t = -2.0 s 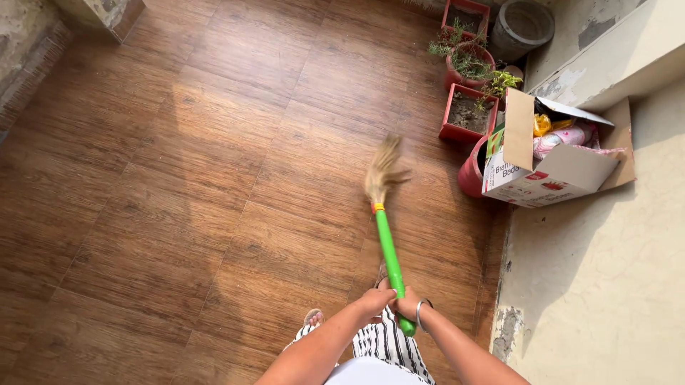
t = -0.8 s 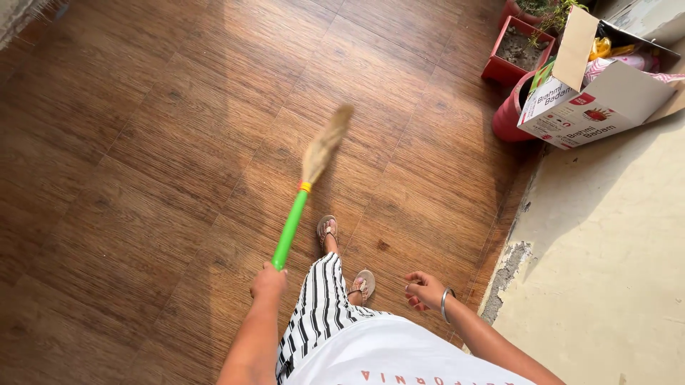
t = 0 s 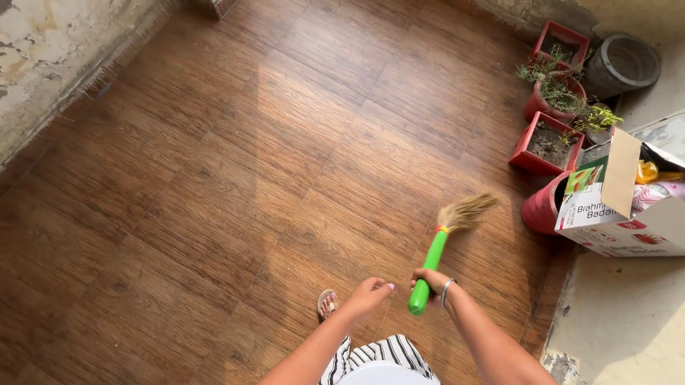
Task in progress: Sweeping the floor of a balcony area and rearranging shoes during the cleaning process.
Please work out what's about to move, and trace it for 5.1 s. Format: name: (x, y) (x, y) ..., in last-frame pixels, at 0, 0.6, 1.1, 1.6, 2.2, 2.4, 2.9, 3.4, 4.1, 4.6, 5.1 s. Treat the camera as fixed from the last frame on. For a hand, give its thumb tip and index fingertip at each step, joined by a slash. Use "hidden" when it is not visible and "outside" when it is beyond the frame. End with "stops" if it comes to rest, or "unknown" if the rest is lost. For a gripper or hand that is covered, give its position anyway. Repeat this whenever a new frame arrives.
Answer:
grass broom with green handle: (440, 237) (376, 128) (458, 102) (426, 13) (491, 22) (518, 24) outside outside outside (309, 80) outside
left hand: (394, 289)/(387, 284) (412, 192)/(404, 188) (441, 133)/(433, 147) (450, 61)/(440, 71) (480, 11)/(465, 30) (492, 2)/(477, 21) (480, 1)/(469, 18) (462, 18)/(459, 31) (394, 66)/(371, 55) (317, 132)/(305, 141) outside
right hand: (411, 277)/(413, 278) (396, 201)/(404, 190) (440, 145)/(443, 147) (432, 82)/(438, 79) (499, 77)/(510, 71) (502, 73)/(515, 72) (480, 42)/(487, 25) (454, 37)/(457, 42) (395, 44)/(392, 47) (383, 59)/(379, 64) outside

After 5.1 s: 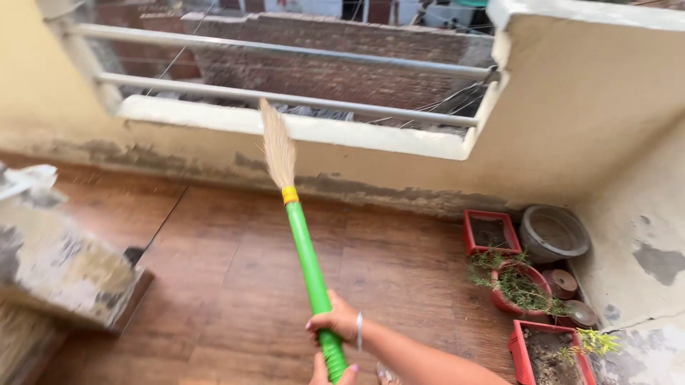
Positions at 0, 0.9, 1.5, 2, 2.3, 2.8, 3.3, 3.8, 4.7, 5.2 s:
grass broom with green handle: (296, 219) outside outside outside outside outside outside outside outside outside
left hand: (350, 370)/(332, 351) (596, 210)/(590, 203) outside outside outside outside outside outside outside outside
right hand: (309, 326)/(317, 299) outside outside outside outside outside outside outside outside outside

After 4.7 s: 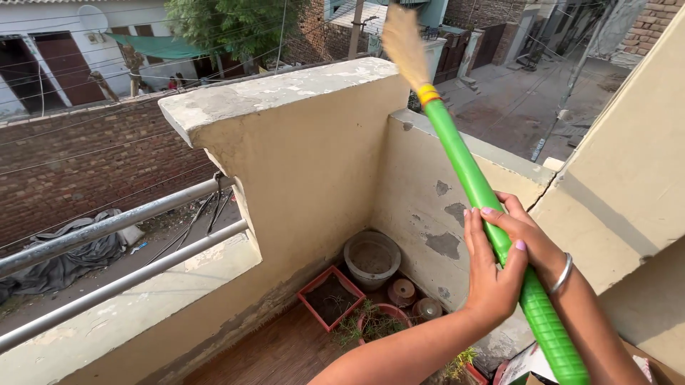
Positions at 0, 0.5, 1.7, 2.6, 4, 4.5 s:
grass broom with green handle: (449, 139) (437, 133) outside hidden outside outside
left hand: (524, 247)/(478, 213) (517, 241)/(471, 201) outside outside outside outside
right hand: (489, 209)/(488, 197) (501, 166)/(483, 171) outside outside outside outside

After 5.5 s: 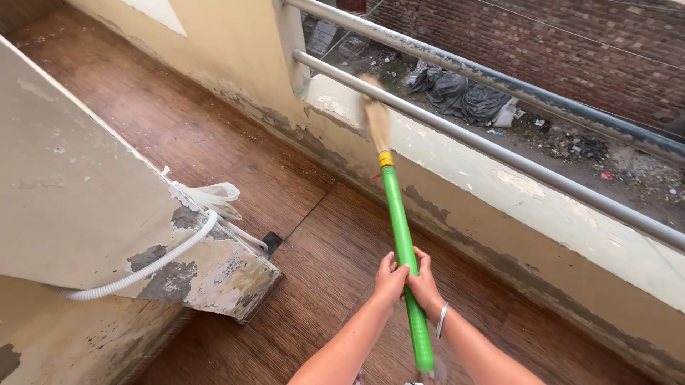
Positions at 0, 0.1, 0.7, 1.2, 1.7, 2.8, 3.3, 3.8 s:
grass broom with green handle: (391, 187) (392, 178) (396, 174) (351, 197) (358, 251) outside outside outside
left hand: (405, 269)/(391, 249) (401, 247)/(387, 244) (419, 225)/(402, 232) (417, 244)/(410, 245) (433, 329)/(417, 323) outside outside outside
right hand: (399, 271)/(410, 247) (396, 241)/(407, 220) (431, 240)/(429, 216) (421, 266)/(413, 237) (437, 354)/(426, 313) outside outside outside

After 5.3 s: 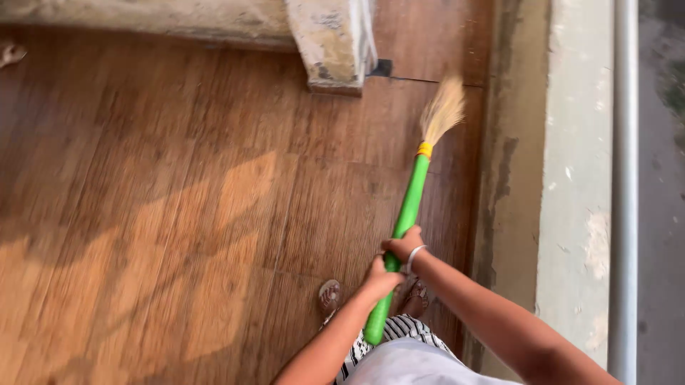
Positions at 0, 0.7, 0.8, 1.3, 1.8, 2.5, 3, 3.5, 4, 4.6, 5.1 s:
grass broom with green handle: (420, 173) outside (366, 369) (275, 350) (243, 328) outside (25, 358) outside outside outside outside
left hand: (402, 276)/(393, 263) (437, 344)/(430, 337) (437, 355)/(433, 347) (383, 369)/(386, 370) (299, 349)/(303, 349) (184, 369)/(201, 363) (78, 377)/(115, 373) (54, 349)/(76, 357) outside outside outside
right hand: (383, 242)/(407, 232) (453, 343)/(455, 336) (446, 336)/(444, 317) (385, 350)/(383, 321) (316, 314)/(326, 306) (209, 372)/(207, 362) (127, 347)/(138, 323) (104, 331)/(113, 313) (42, 323)/(52, 310) outside/(11, 275) outside

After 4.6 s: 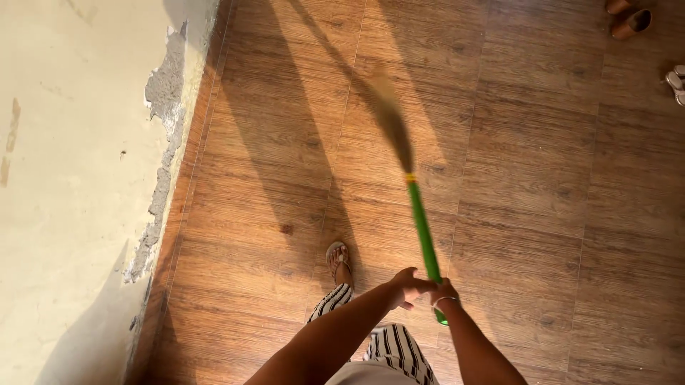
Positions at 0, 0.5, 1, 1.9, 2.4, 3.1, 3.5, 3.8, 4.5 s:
grass broom with green handle: (413, 190) (297, 167) (428, 192) (439, 95) outside outside outside outside outside
left hand: (439, 289)/(414, 269) (379, 272)/(366, 274) (437, 299)/(423, 287) (441, 113)/(428, 127) (522, 47)/(499, 65) outside outside outside outside
right hand: (426, 278)/(439, 283) (351, 275)/(362, 256) (427, 278)/(437, 279) (451, 180)/(457, 193) (478, 90)/(488, 90) outside outside outside outside

